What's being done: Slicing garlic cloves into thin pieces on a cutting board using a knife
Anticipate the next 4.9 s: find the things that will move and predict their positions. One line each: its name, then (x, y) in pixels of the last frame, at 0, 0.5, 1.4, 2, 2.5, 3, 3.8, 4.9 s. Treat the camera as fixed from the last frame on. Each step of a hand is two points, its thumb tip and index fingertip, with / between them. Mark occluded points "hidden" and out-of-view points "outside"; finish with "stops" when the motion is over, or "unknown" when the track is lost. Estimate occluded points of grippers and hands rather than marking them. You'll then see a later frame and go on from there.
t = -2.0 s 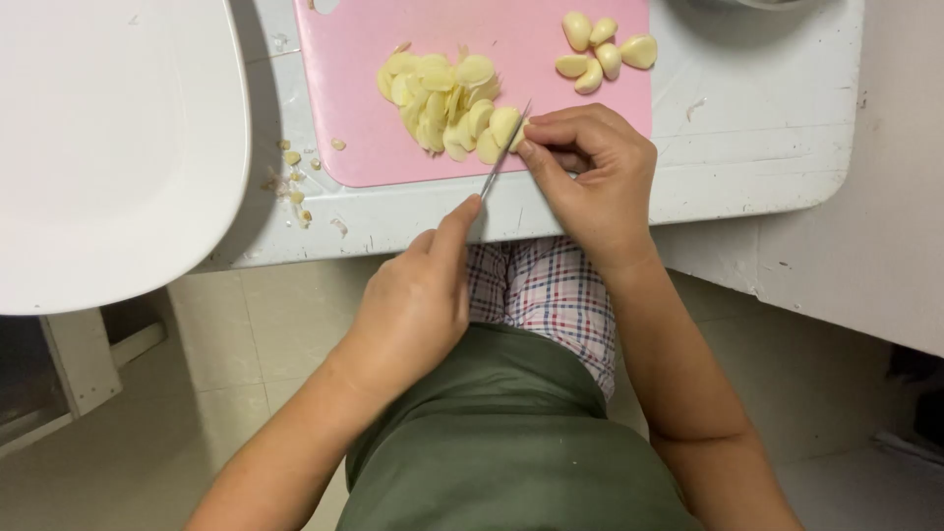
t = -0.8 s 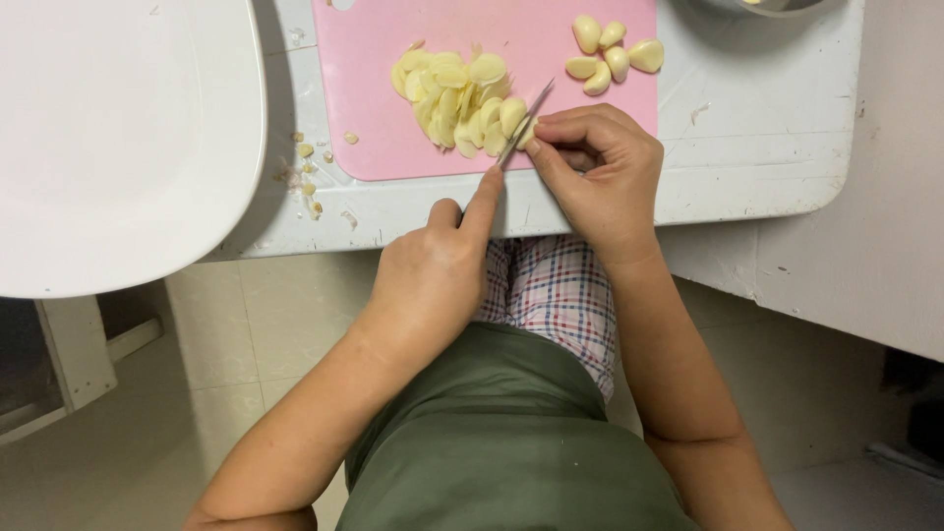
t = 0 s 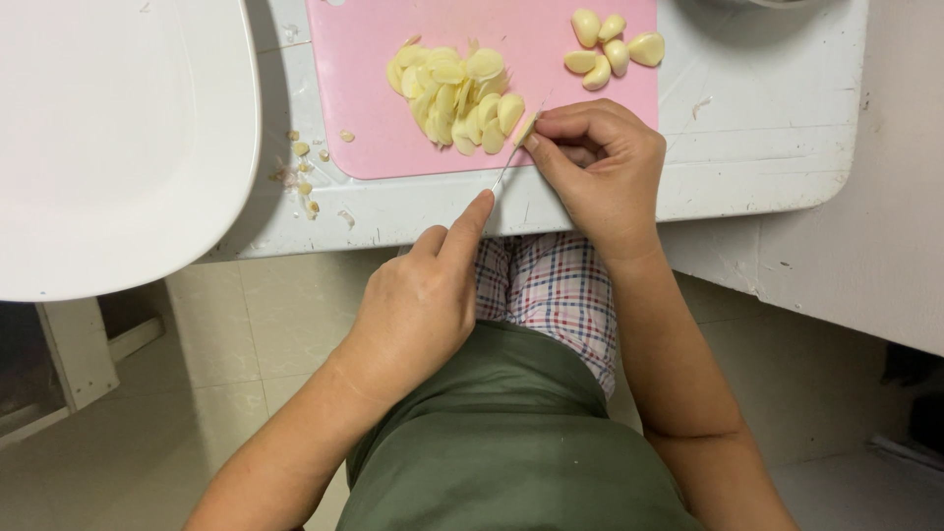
small paring knife: (507, 164) (513, 156) (508, 164) (509, 163) (513, 156) (519, 146) (499, 165) (501, 166)
left hand: (455, 260)/(482, 196) (463, 255)/(491, 190) (452, 265)/(485, 201) (458, 259)/(486, 200) (464, 257)/(491, 190) (469, 251)/(499, 177) (451, 261)/(474, 200) (458, 263)/(481, 204)

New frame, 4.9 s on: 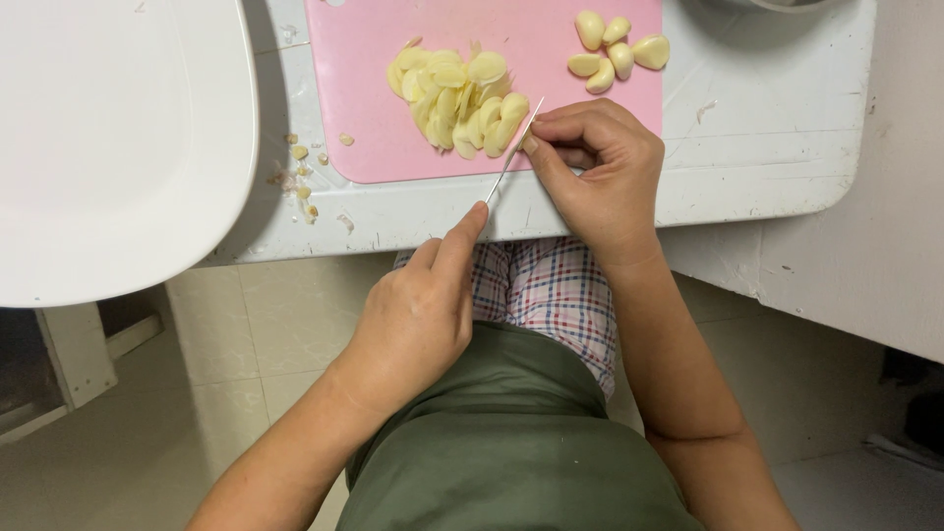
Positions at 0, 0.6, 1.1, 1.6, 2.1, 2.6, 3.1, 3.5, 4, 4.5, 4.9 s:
small paring knife: (503, 171) (511, 159) (517, 148) (526, 129) (507, 166) (484, 166) (502, 173) (520, 169) (519, 154) (610, 198) (556, 167)
partly sliced garlic clove: (525, 136) (527, 136) (527, 136) (527, 135) (529, 136) (589, 105) hidden hidden hidden hidden hidden
plump peeled garlic clove: (651, 52) (651, 52) (651, 52) (651, 52) (651, 52) (651, 52) (651, 52) (661, 51) (627, 110) (576, 142) (590, 150)
left hand: (459, 269)/(482, 210) (466, 256)/(489, 198) (472, 247)/(498, 182) (480, 234)/(506, 161) (459, 270)/(485, 198) (439, 244)/(464, 184) (457, 233)/(481, 191) (471, 247)/(493, 195) (479, 239)/(496, 196) (546, 238)/(553, 186) (507, 235)/(517, 187)
right hand: (524, 137)/(537, 125) (525, 138)/(538, 127) (525, 138)/(539, 126) (526, 138)/(540, 127) (527, 137)/(538, 118) (586, 116)/(611, 83) outside (657, 61)/(665, 13) (622, 124)/(637, 78) (595, 142)/(581, 108) (615, 162)/(580, 119)

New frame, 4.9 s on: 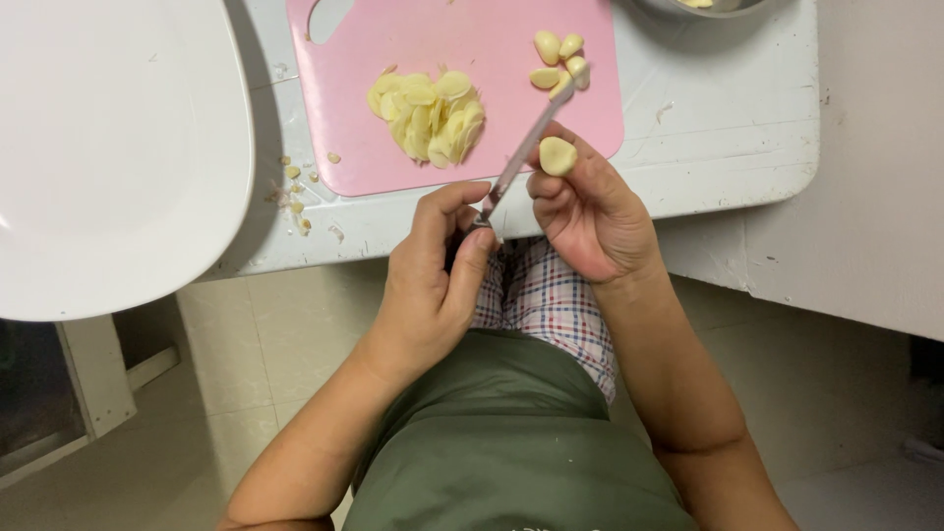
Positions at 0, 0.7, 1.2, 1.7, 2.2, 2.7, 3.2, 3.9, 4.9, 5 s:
small paring knife: (513, 167) (497, 172) (492, 176) (491, 164) stops
plump peeled garlic clove: (556, 155) (528, 162) (513, 151) stops
left hand: (475, 231)/(481, 187) (465, 236)/(478, 193) (464, 239)/(474, 199) (459, 244)/(477, 196) stops
right hand: (578, 163)/(545, 127) (549, 161)/(544, 132) (514, 157)/(521, 129) stops

